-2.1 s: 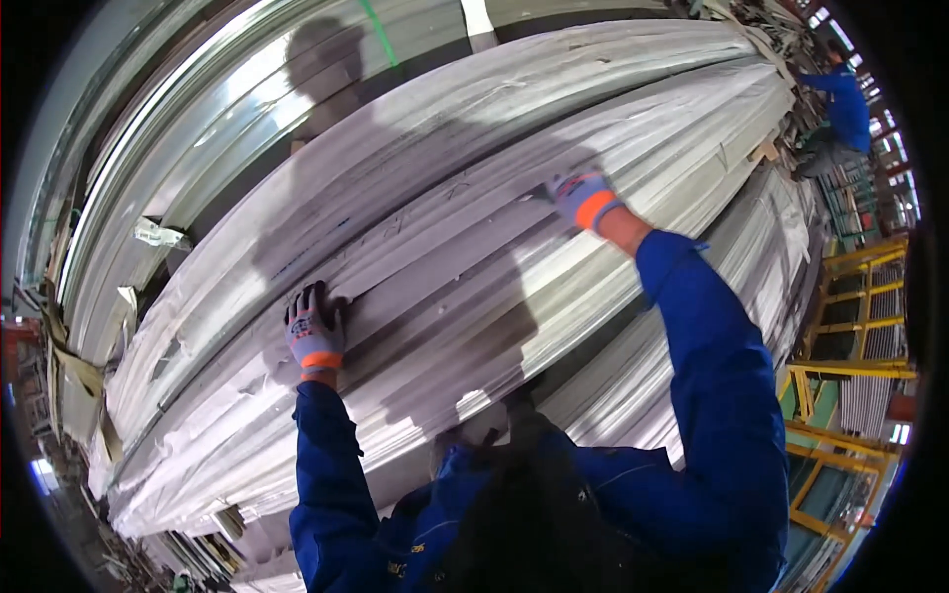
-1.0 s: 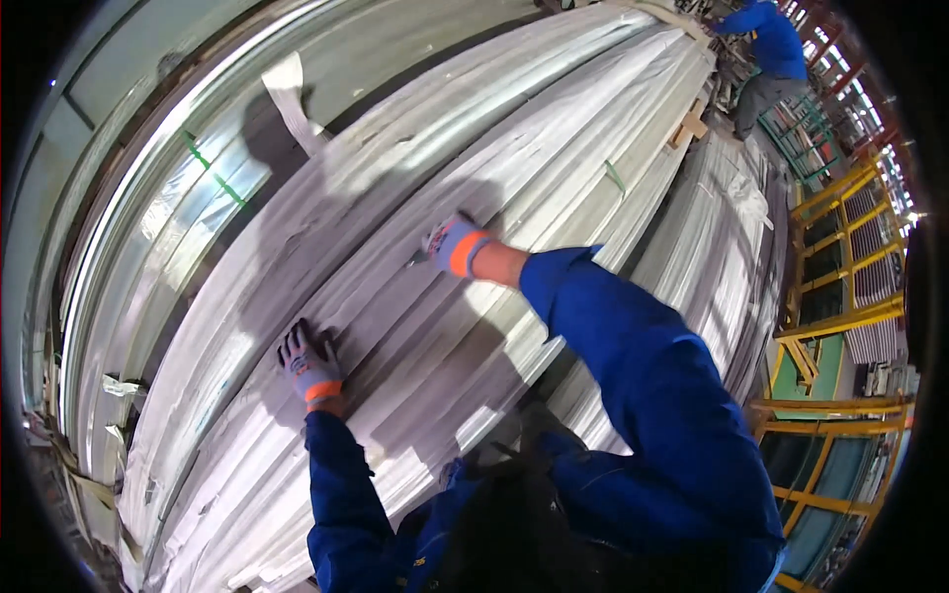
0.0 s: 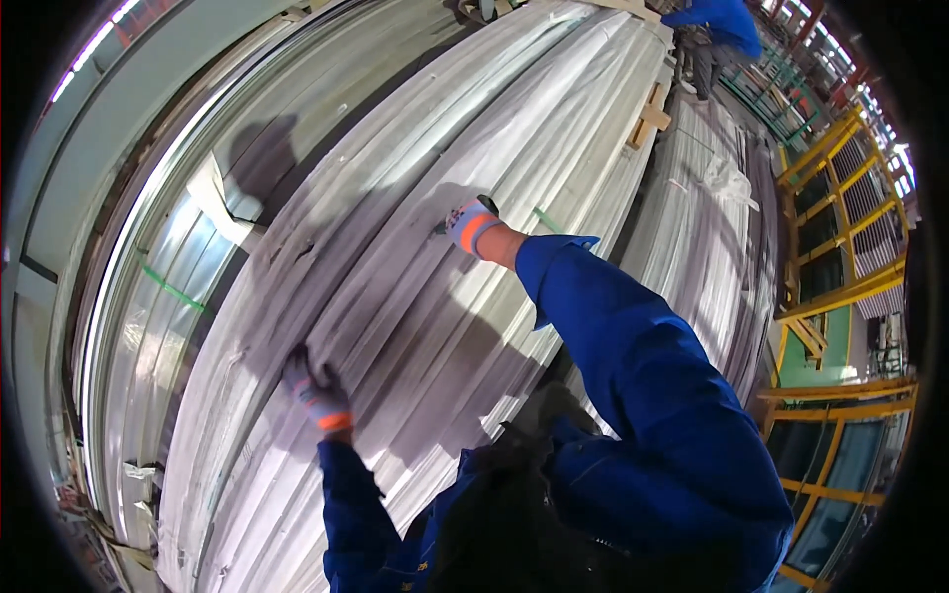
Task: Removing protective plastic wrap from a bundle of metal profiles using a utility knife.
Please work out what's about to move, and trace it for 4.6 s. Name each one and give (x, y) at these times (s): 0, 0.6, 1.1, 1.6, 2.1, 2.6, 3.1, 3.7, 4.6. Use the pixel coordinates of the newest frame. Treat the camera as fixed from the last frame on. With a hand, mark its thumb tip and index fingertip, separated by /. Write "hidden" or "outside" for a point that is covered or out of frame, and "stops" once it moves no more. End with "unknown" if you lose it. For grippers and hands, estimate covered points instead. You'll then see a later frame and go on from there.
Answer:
utility knife: (442, 227) (532, 123) (524, 127) (535, 111) (577, 79) (578, 76) (575, 83) (557, 100) (575, 79)
white plastic wrap: (393, 282) (459, 208) (471, 187) (513, 131) (525, 118) (537, 110) (519, 117) (507, 121) (528, 110)
left hand: (325, 363)/(304, 344) (384, 288)/(358, 272) (385, 278)/(359, 262) (479, 158)/(456, 145) (477, 164)/(457, 148) (519, 126)/(498, 105) (515, 97)/(506, 97) (501, 93)/(488, 103) (550, 95)/(529, 75)
right hand: (461, 228)/(459, 222) (541, 120)/(542, 122) (537, 128)/(535, 129) (550, 108)/(547, 110) (581, 76)/(578, 77) (586, 72)/(586, 73) (585, 85)/(580, 78) (579, 105)/(559, 98) (586, 79)/(580, 72)

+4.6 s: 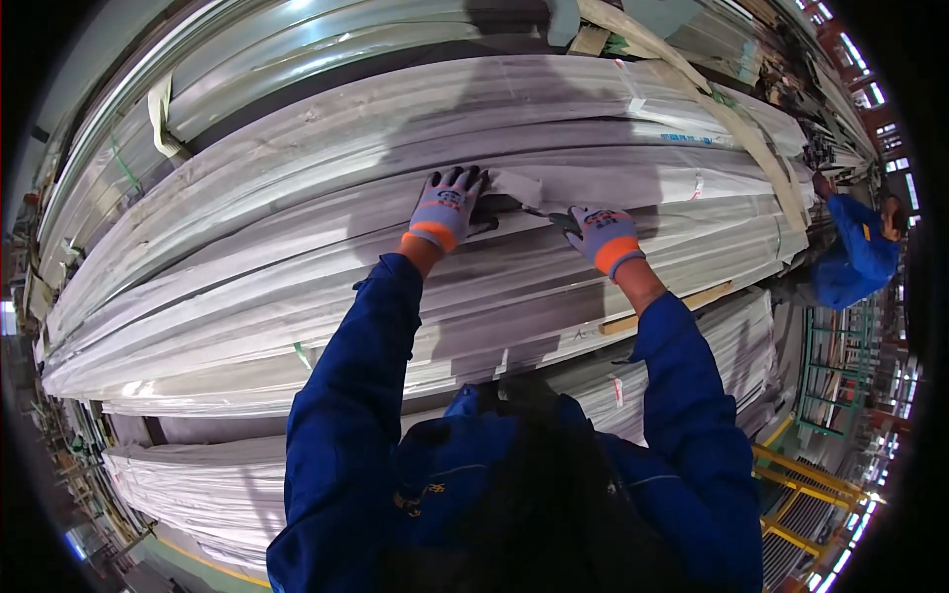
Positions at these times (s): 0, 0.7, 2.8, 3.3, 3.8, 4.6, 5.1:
utility knife: (560, 221) (556, 216) (713, 195) (766, 202) (766, 196) (760, 192) (750, 187)
beige lifting sling: (704, 98) (704, 98) (704, 98) (704, 98) (704, 98) (801, 169) (757, 106)
white plastic wrap: (430, 219) (452, 206) (716, 193) (728, 178) (735, 184) (824, 216) (824, 216)
left hand: (491, 218)/(488, 171) (489, 211)/(476, 164) (666, 195)/(665, 163) (672, 188)/(662, 150) (673, 190)/(663, 152) (754, 153)/(769, 131) (732, 45)/(724, 39)
right hand: (573, 234)/(581, 217) (572, 229)/(579, 211) (720, 206)/(717, 195) (773, 207)/(773, 199) (773, 205)/(773, 199) (765, 201)/(763, 199) (759, 205)/(756, 203)

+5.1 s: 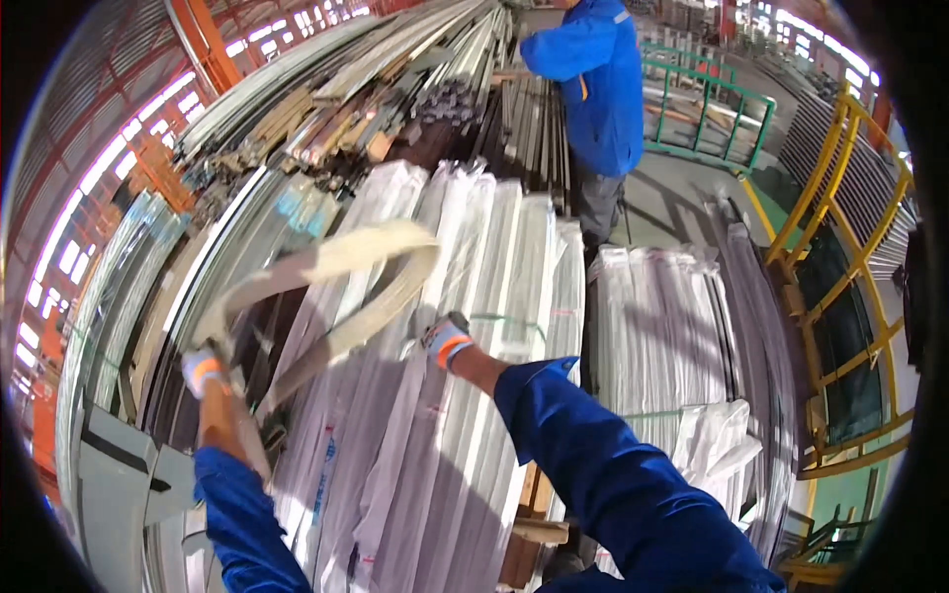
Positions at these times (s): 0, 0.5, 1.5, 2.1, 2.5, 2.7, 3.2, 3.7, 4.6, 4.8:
utility knife: (423, 341) (428, 330) (444, 284) (500, 237) (462, 254) (456, 254) (488, 269) (465, 237) (464, 268) (473, 268)
beige lifting sling: (304, 304) (281, 367) stops
white plastic wrap: (385, 452) (385, 452) (376, 357) (379, 345) (395, 330) (400, 328) (397, 332) (391, 314) (397, 340) (408, 337)
left hand: (217, 341)/(213, 343) (355, 384)/(336, 362) (409, 396)/(366, 375) (404, 394)/(366, 376) (399, 396)/(360, 380) (400, 395)/(364, 376) (399, 394)/(364, 379) (399, 395)/(364, 379) (382, 400)/(361, 380) (385, 399)/(366, 379)
right hand: (452, 334)/(451, 331) (439, 342)/(438, 338) (465, 278)/(465, 276) (518, 236)/(520, 234) (446, 261)/(468, 268) (452, 263)/(470, 265) (480, 275)/(495, 272) (461, 249)/(460, 248) (461, 283)/(467, 280) (466, 283)/(473, 278)

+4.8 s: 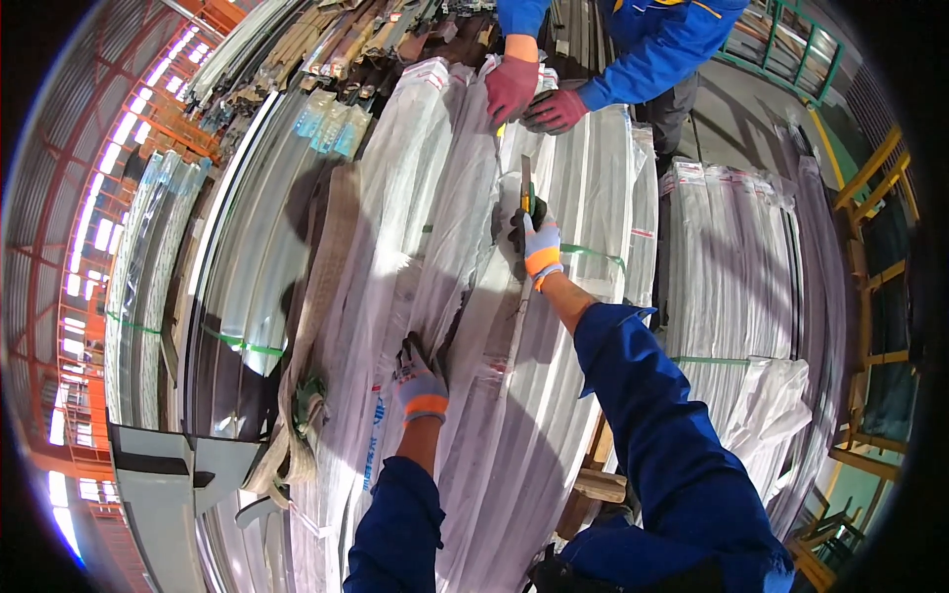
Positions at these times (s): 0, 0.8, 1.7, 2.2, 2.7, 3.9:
utility knife: (528, 196) (512, 204) (485, 216) (490, 213) (486, 211) (564, 443)
white plastic wrap: (460, 326) (452, 326) (454, 342) (464, 348) (454, 382) (426, 500)
left hand: (433, 358)/(409, 336) (425, 361)/(406, 335) (364, 353)/(363, 350) (380, 352)/(376, 352) (415, 506)/(388, 489) (431, 514)/(396, 501)
right hand: (520, 213)/(528, 206) (507, 223)/(524, 212) (480, 235)/(498, 212) (491, 232)/(503, 213) (490, 229)/(500, 211) (561, 459)/(566, 446)

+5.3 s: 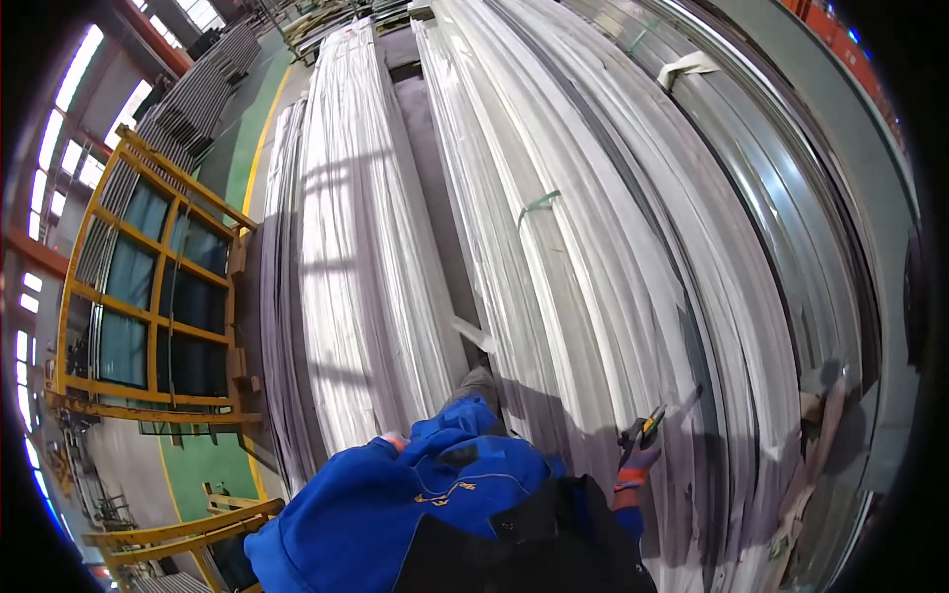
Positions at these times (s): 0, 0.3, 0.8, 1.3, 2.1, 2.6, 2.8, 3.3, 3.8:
utility knife: (649, 425) (639, 402) (635, 416) (618, 319) (559, 167) (510, 104) (495, 77) (517, 76) hidden
left hand: (413, 436)/(403, 437) (440, 348)/(433, 351) (447, 273)/(442, 279) (397, 314)/(390, 321) (388, 202)/(386, 210) (381, 256)/(379, 265) (370, 265)/(367, 275) (352, 153)/(353, 160) (338, 184)/(339, 195)
right hand: (640, 428)/(640, 428) (626, 401)/(628, 408) (625, 410)/(638, 425) (598, 321)/(615, 325) (550, 176)/(562, 175) (507, 107)/(508, 113) (489, 80)/(490, 83) (514, 84)/(519, 84) (501, 77)/(508, 80)

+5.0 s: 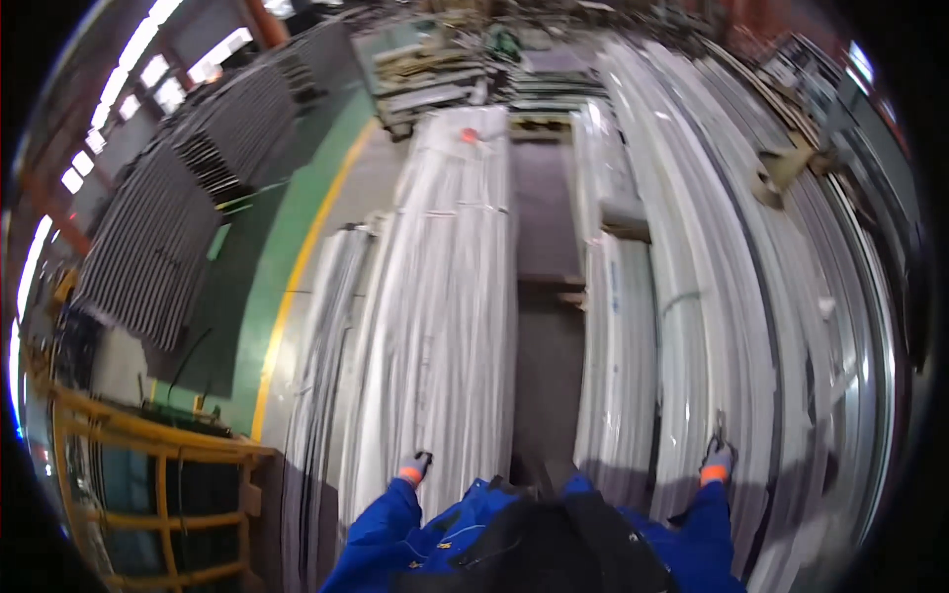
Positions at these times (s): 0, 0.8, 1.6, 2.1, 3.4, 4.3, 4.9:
utility knife: (719, 434) (692, 299) (655, 211) (639, 161) (632, 90) (616, 73) (623, 66)
dark metal profiles: (765, 282) (765, 282) (765, 282) (765, 282) (765, 282) (671, 93) (664, 83)
left hand: (437, 457)/(440, 459) (468, 360)/(470, 367) (463, 259)/(463, 265) (498, 208)/(495, 213) (605, 46)/(607, 45) (630, 58)/(642, 60) (631, 54)/(636, 55)
right hand: (723, 442)/(731, 442) (690, 301)/(693, 307) (650, 212)/(653, 218) (638, 161)/(640, 167) (627, 88)/(629, 90) (614, 69)/(613, 74) (621, 62)/(622, 65)

